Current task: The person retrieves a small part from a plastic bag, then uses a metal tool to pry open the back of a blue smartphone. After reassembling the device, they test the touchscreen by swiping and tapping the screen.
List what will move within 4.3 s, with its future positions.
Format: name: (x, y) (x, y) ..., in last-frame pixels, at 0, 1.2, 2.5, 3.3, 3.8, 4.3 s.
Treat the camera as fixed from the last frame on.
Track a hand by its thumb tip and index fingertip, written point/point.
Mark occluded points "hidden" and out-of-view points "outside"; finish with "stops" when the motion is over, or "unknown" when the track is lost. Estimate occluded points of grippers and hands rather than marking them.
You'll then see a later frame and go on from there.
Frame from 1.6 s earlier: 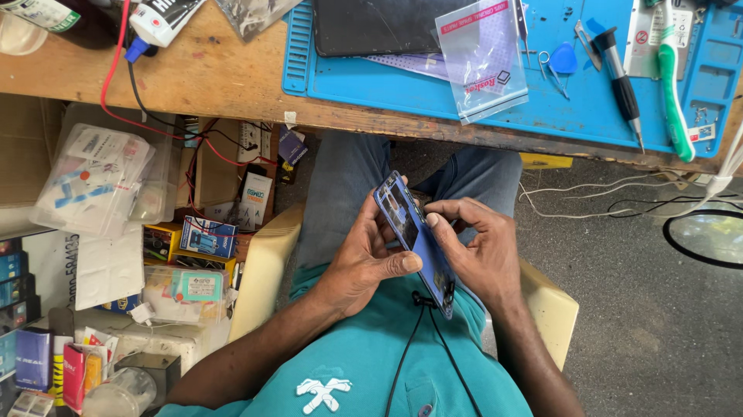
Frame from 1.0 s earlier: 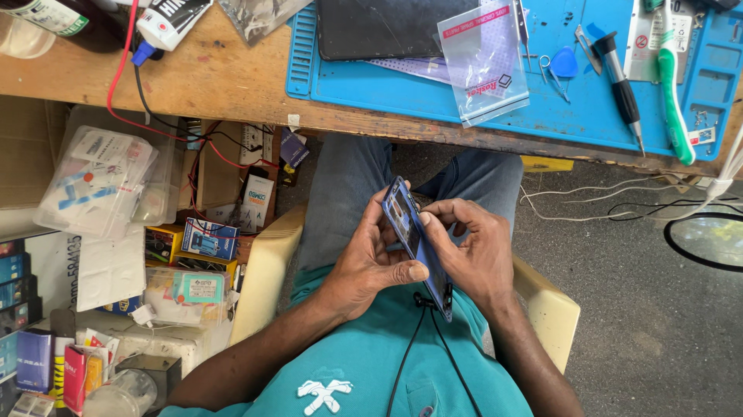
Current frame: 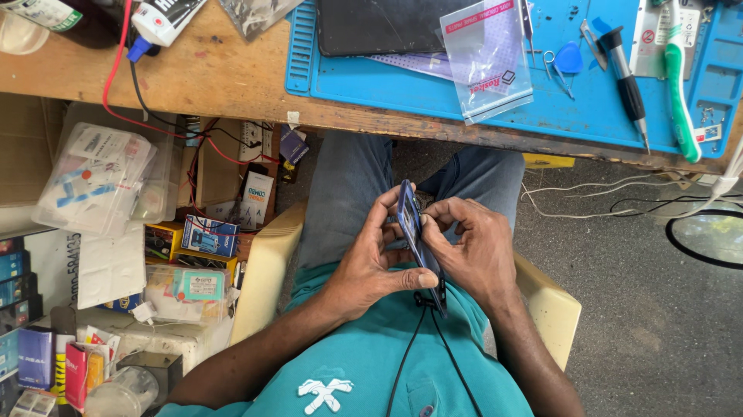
blue phone back cover: (420, 247) (405, 284) (399, 297) (408, 264) (382, 188) (369, 202)
clear zip bag with pink stripe: (488, 60) (488, 60) (488, 60) (488, 60) (487, 59) outside
left hand: (429, 278)/(407, 187) (385, 243)/(388, 241) (387, 269)/(383, 269) (390, 233)/(386, 236) (367, 158)/(348, 168) (362, 164)/(348, 173)
right hand: (426, 221)/(428, 216) (425, 261)/(417, 255) (407, 271)/(402, 271) (484, 214)/(479, 192) (521, 85)/(552, 49) (586, 90)/(592, 77)

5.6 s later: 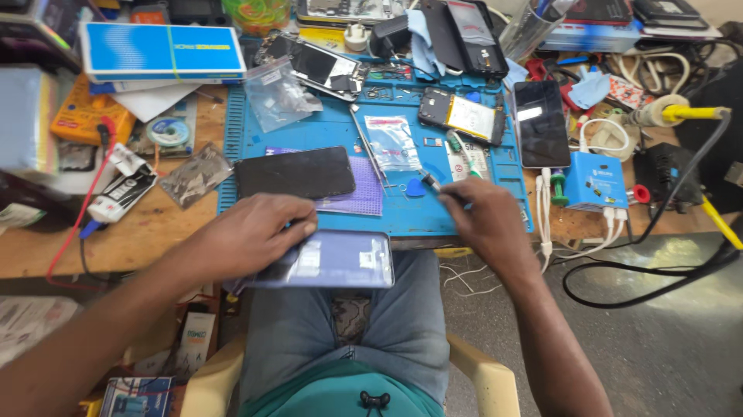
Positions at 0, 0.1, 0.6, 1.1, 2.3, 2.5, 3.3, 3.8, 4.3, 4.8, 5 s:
blue phone back cover: (316, 259) (319, 253) (333, 253) stops
long metal tweezers: (369, 146) (369, 146) (438, 155) (389, 217) (388, 220) (389, 218) (386, 215) (385, 219) (386, 220) (395, 213) (419, 245)
left hand: (313, 227)/(306, 225) (314, 223)/(306, 220) (309, 232)/(303, 234) stops
right hand: (440, 200)/(440, 190) (411, 197)/(409, 187) (428, 180)/(429, 149) (348, 231)/(341, 223) (343, 236)/(336, 228) (343, 235)/(335, 227) (341, 234)/(335, 225) (341, 236)/(334, 229) (341, 236)/(334, 229) (345, 227)/(338, 221) (380, 237)/(364, 226)

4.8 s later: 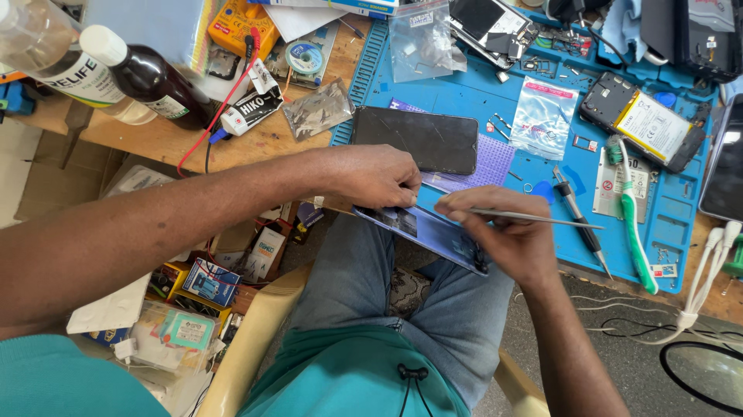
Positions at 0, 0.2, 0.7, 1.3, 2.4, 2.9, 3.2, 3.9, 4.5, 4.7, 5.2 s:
blue phone back cover: (421, 233) (423, 233) (449, 226) (444, 234) stops
long metal tweezers: (517, 217) (537, 265) (533, 284) (581, 237) (510, 218) (509, 218) (509, 215) (510, 217) stops
left hand: (409, 202)/(398, 205) (412, 202)/(397, 207) (404, 253)/(415, 187) (384, 218)/(415, 202) (385, 220)/(419, 204) (385, 217)/(421, 204) (383, 218)/(420, 205) (386, 220)/(420, 206) (377, 219)/(420, 204) (375, 218)/(418, 204) (383, 218)/(418, 206)
right hand: (452, 213)/(447, 204) (492, 239)/(477, 221) (496, 259)/(497, 246) (550, 214)/(524, 193) (463, 219)/(457, 205) stops

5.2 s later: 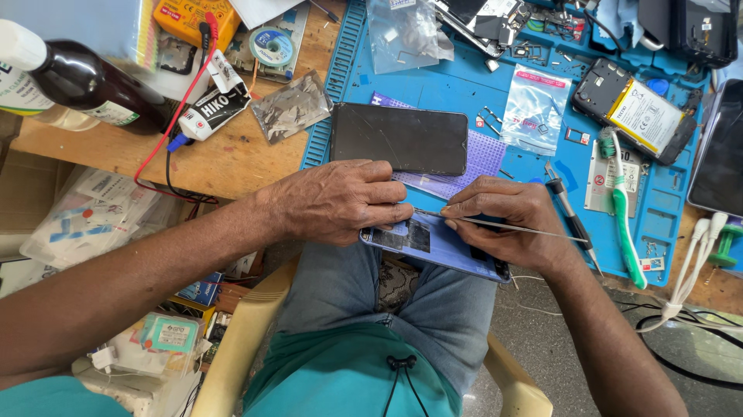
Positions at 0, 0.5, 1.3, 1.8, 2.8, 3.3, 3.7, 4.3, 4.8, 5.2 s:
blue phone back cover: (434, 243) (433, 243) (433, 243) (434, 244) (434, 243) (434, 244) (435, 243) (431, 250) (408, 309) (401, 308)
long metal tweezers: (503, 226) (503, 225) (503, 228) (503, 224) (502, 231) (502, 229) (503, 227) (492, 241) (482, 290) (468, 294)
left hand: (369, 225)/(406, 212) (368, 222)/(409, 211) (377, 225)/(406, 212) (380, 227)/(406, 213) (377, 225)/(408, 212) (378, 225)/(407, 213) (380, 226)/(407, 212) (375, 226)/(406, 215) (369, 262)/(404, 251) (384, 343)/(379, 226)
right hand: (451, 225)/(445, 212) (451, 223)/(447, 211) (449, 225)/(447, 215) (449, 224)/(444, 211) (450, 230)/(445, 217) (450, 228)/(445, 214) (449, 227)/(445, 213) (455, 231)/(450, 217) (433, 272)/(436, 261) (421, 278)/(435, 269)

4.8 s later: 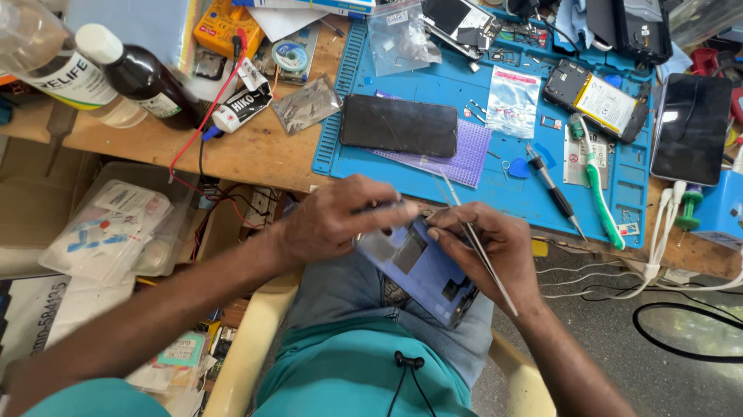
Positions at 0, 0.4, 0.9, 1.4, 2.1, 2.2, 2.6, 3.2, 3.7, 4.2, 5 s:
blue phone back cover: (416, 264) (409, 268) (380, 296) (376, 297) (378, 300) (378, 301) (374, 284) (395, 159) (370, 150) stops
long metal tweezers: (479, 246) (467, 255) (456, 289) (455, 273) (453, 282) (453, 283) (469, 281) (490, 212) (467, 168) (486, 230) (468, 217)
left hand: (380, 223)/(410, 205) (398, 282)/(386, 197) (376, 296)/(383, 236) (376, 296)/(381, 243) (379, 296)/(384, 246) (379, 296)/(384, 246) (374, 278)/(385, 234) (380, 151)/(393, 149) (367, 199)/(389, 171) (378, 200)/(391, 172) (390, 211)/(397, 173)
right hand: (435, 236)/(437, 224) (425, 246)/(437, 236) (425, 274)/(427, 248) (410, 263)/(406, 249) (404, 265)/(402, 256) (404, 265)/(402, 256) (450, 258)/(444, 235) (448, 180)/(468, 148) (430, 155)/(438, 127) (467, 203)/(462, 184) (426, 198)/(426, 183)

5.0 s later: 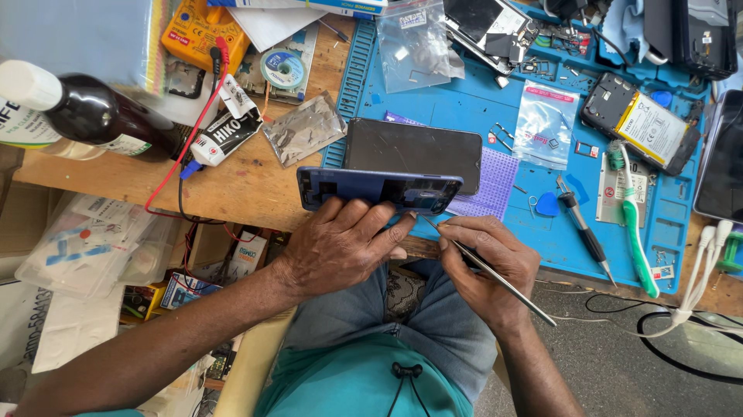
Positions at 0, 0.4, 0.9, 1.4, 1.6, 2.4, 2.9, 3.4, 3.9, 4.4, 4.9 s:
long metal tweezers: (491, 272) (488, 272) (490, 271) (485, 276) (494, 269) (489, 267) (511, 257) (504, 243) (503, 241) (502, 242) (497, 247)
right hand: (443, 242)/(444, 229) (441, 242)/(442, 230) (442, 241)/(442, 229) (443, 241)/(444, 235) (445, 239)/(444, 227) (441, 239)/(442, 226) (453, 232)/(451, 223) (443, 220)/(443, 218) stops

